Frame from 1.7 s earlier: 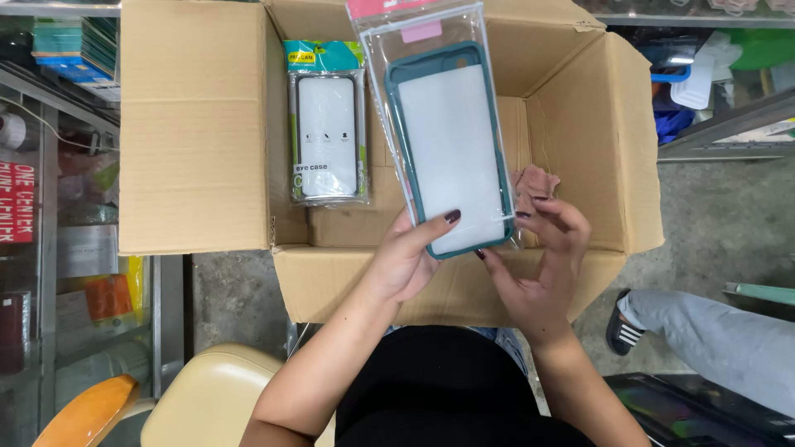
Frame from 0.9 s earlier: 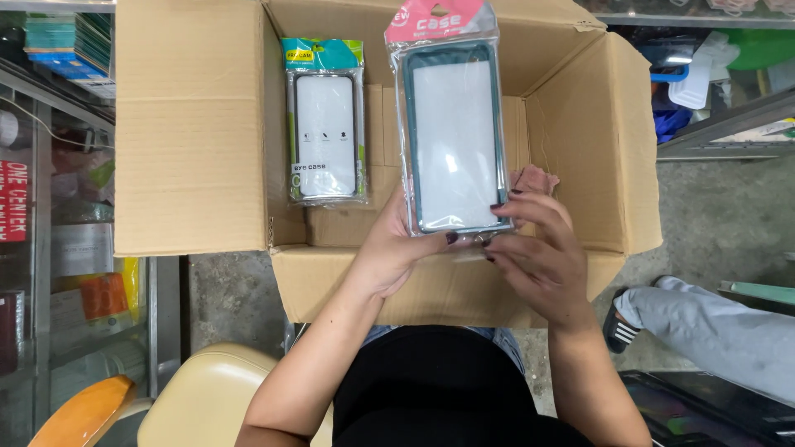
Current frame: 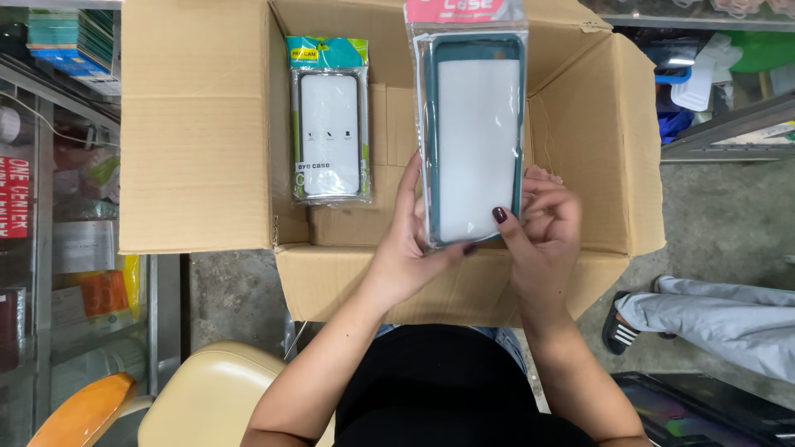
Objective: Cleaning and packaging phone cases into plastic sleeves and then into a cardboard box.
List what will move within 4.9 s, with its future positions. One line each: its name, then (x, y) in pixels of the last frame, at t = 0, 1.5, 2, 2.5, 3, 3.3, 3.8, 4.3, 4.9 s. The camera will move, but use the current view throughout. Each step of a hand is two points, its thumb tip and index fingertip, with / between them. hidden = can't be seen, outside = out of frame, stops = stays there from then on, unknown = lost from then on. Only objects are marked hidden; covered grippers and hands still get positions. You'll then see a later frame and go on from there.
teal phone case in pink-topped sleeve: (473, 124) (443, 150) (484, 127) (504, 135) (474, 205) (449, 174) (416, 115) (425, 133) (466, 149)
pink and grey cleaning cloth: (538, 176) (557, 150) (412, 205) (416, 189) (518, 132) (650, 58) (396, 223) (476, 128) (586, 83)
left hand: (462, 246)/(416, 155) (364, 194)/(361, 159) (410, 205)/(405, 161) (420, 241)/(409, 193) (422, 253)/(433, 194) (370, 252)/(363, 188) (359, 203)/(385, 174) (399, 223)/(403, 184) (410, 240)/(412, 198)
right hand: (499, 211)/(528, 206) (583, 124)/(575, 97) (423, 257)/(396, 216) (418, 234)/(403, 184) (545, 122)/(537, 118) (710, 66)/(697, 75) (408, 256)/(394, 198) (463, 176)/(467, 124) (569, 101)/(591, 50)

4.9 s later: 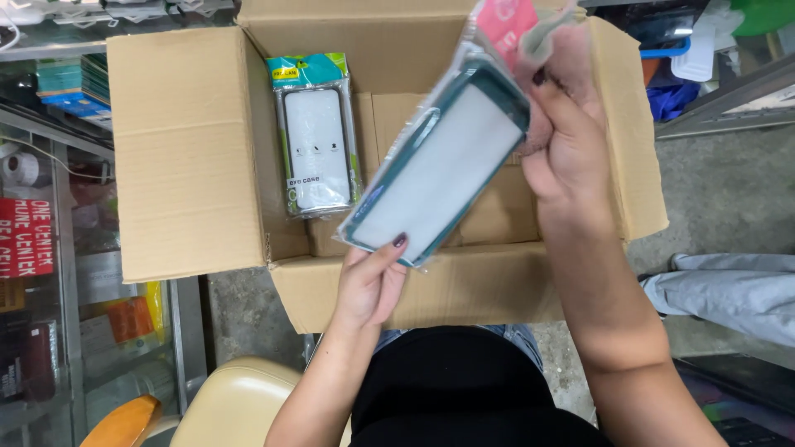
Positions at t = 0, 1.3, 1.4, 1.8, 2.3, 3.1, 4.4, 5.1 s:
teal phone case in pink-topped sleeve: (445, 147) (437, 135) (438, 132) (464, 124) (425, 141) (454, 149) (434, 191) (412, 156)
pink and grey cleaning cloth: (553, 68) (552, 103) (516, 158) (511, 154) (549, 133) (440, 213) (481, 109) (607, 54)
left hand: (398, 242)/(397, 199) (398, 230)/(402, 194) (395, 232)/(418, 201) (411, 250)/(351, 160) (338, 211)/(379, 176) (333, 219)/(399, 180) (401, 246)/(402, 202) (357, 217)/(358, 171)
right hand: (540, 87)/(556, 34) (607, 76)/(572, 30) (568, 127)/(493, 98) (493, 163)/(487, 128) (584, 147)/(543, 120) (410, 259)/(389, 242) (477, 103)/(486, 99) (708, 9)/outside

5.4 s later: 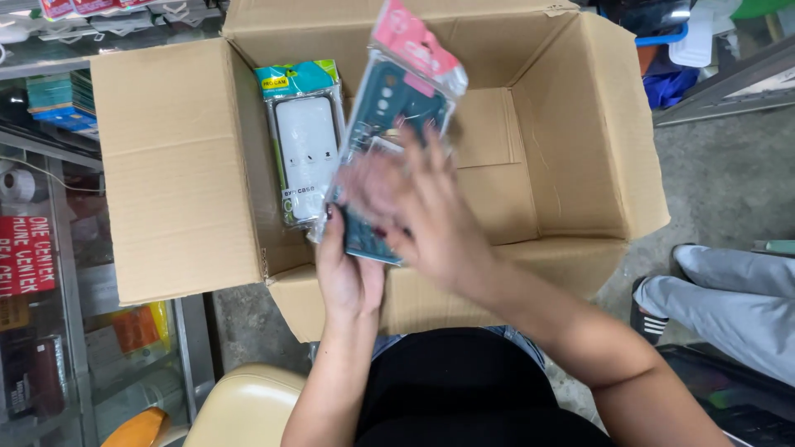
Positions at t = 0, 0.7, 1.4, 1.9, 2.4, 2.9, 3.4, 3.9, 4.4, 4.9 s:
teal phone case in pink-topped sleeve: (391, 130) (380, 138) (410, 168) (414, 181) (429, 176) (430, 149) (434, 152) (437, 210) (408, 235) (340, 177)
pink and grey cleaning cloth: (373, 186) (350, 278) (490, 84) (540, 101) (510, 120) (394, 203) (389, 203) (426, 232) (563, 76) (470, 177)
left hand: (330, 212)/(351, 187) (307, 212)/(378, 188) (335, 234)/(349, 199) (327, 246)/(340, 214) (360, 245)/(367, 215) (331, 238)/(359, 216) (357, 286)/(359, 215) (413, 276)/(352, 201) (358, 296)/(291, 217) (367, 256)/(352, 239)
right hand: (385, 230)/(381, 161) (393, 297)/(363, 288) (500, 120)/(513, 55) (520, 126)/(533, 83) (523, 131)/(564, 62) (409, 218)/(400, 197) (401, 216)/(394, 193) (415, 242)/(423, 216) (581, 93)/(574, 99) (421, 279)/(386, 203)

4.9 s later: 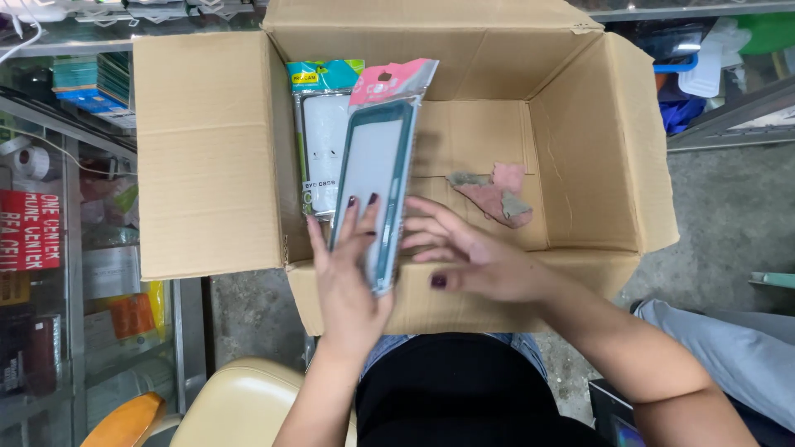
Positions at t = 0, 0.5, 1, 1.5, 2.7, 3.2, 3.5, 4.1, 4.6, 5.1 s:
teal phone case in pink-topped sleeve: (376, 176) (357, 133) (333, 136) (331, 138) (329, 168) stops
teal Naruto phone case: hidden hidden hidden hidden outside outside outside (587, 98) (468, 158) (438, 159)
clear pink-topped sleeve with white insert: hidden hidden hidden hidden outside outside outside (533, 101) (427, 148) (399, 219)
left hand: (384, 257)/(372, 238) (395, 236)/(378, 178) (381, 235)/(340, 203) (380, 227)/(345, 204) (461, 16)/(468, 10) outside outside (535, 149)/(542, 116) (414, 166)/(421, 137) (375, 106)/(404, 124)
right hand: (437, 283)/(407, 205) (401, 220)/(386, 160) (368, 201)/(356, 157) (367, 200)/(348, 147) outside outside outside (591, 185)/(619, 150) (493, 187)/(506, 191) (464, 181)/(472, 185)

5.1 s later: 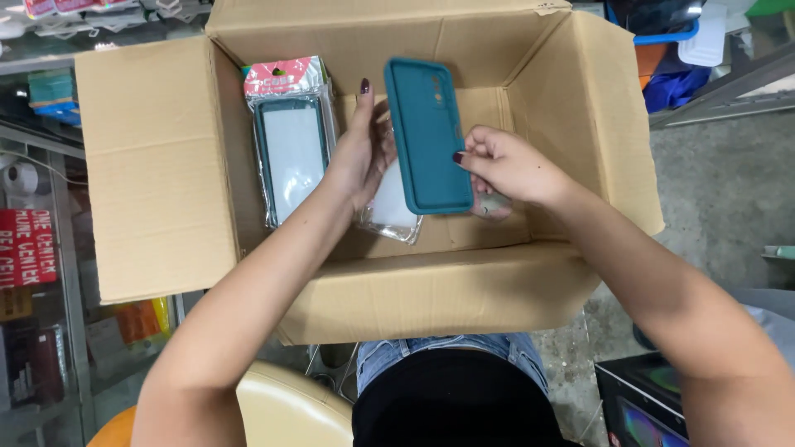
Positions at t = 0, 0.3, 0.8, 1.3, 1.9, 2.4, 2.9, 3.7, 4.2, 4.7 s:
pink and grey cleaning cloth: (491, 205) (491, 205) (512, 210) (525, 179) (624, 208) (621, 265) (654, 271) outside (754, 223) (692, 303)
teal Naruto phone case: (429, 137) (378, 151) (412, 217) (465, 221) (502, 218) (518, 197) (540, 211) (559, 236) (539, 232) (502, 223)
clear pink-topped sleeve with white insert: (391, 199) (469, 207) stops
left hand: (364, 89)/(396, 107) (321, 119)/(397, 110) (345, 183)/(427, 163) (414, 176)/(468, 166) (442, 186)/(487, 177) (448, 169)/(512, 148) (462, 181)/(537, 172) (490, 209)/(535, 193) (472, 206)/(507, 187) (424, 213)/(485, 157)
right hand: (459, 160)/(467, 163) (454, 134)/(446, 153) (497, 199)/(492, 175) (467, 221)/(465, 193) (497, 231)/(496, 198) (536, 273)/(513, 249) (537, 258)/(519, 231) (549, 176)/(563, 143) (562, 220)/(554, 182) (568, 272)/(545, 249)

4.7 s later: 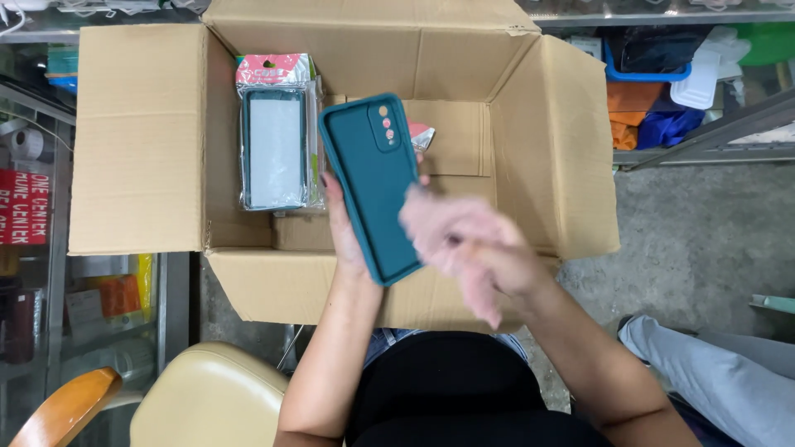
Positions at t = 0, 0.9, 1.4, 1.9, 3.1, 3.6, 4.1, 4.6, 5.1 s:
pink and grey cleaning cloth: (453, 242) (428, 184) (398, 199) (449, 168) (425, 190) (413, 219) (400, 267) (473, 272) (485, 244)
teal Naruto phone case: (375, 186) (438, 205) (437, 215) (438, 239) (433, 242) (382, 198) (359, 182) (377, 217) (424, 225)
left hand: (316, 175)/(390, 132) (378, 184)/(442, 162) (385, 193)/(432, 178) (397, 204)/(447, 198) (458, 253)/(459, 206) (349, 190)/(403, 155) (275, 168)/(376, 115) (342, 205)/(365, 140) (403, 206)/(434, 165)
right hand: (460, 250)/(442, 226) (446, 207)/(441, 191) (423, 219)/(418, 202) (461, 193)/(456, 187) (425, 204)/(429, 187) (425, 253)/(423, 209) (412, 294)/(399, 287) (477, 342)/(456, 286) (456, 265)/(483, 247)

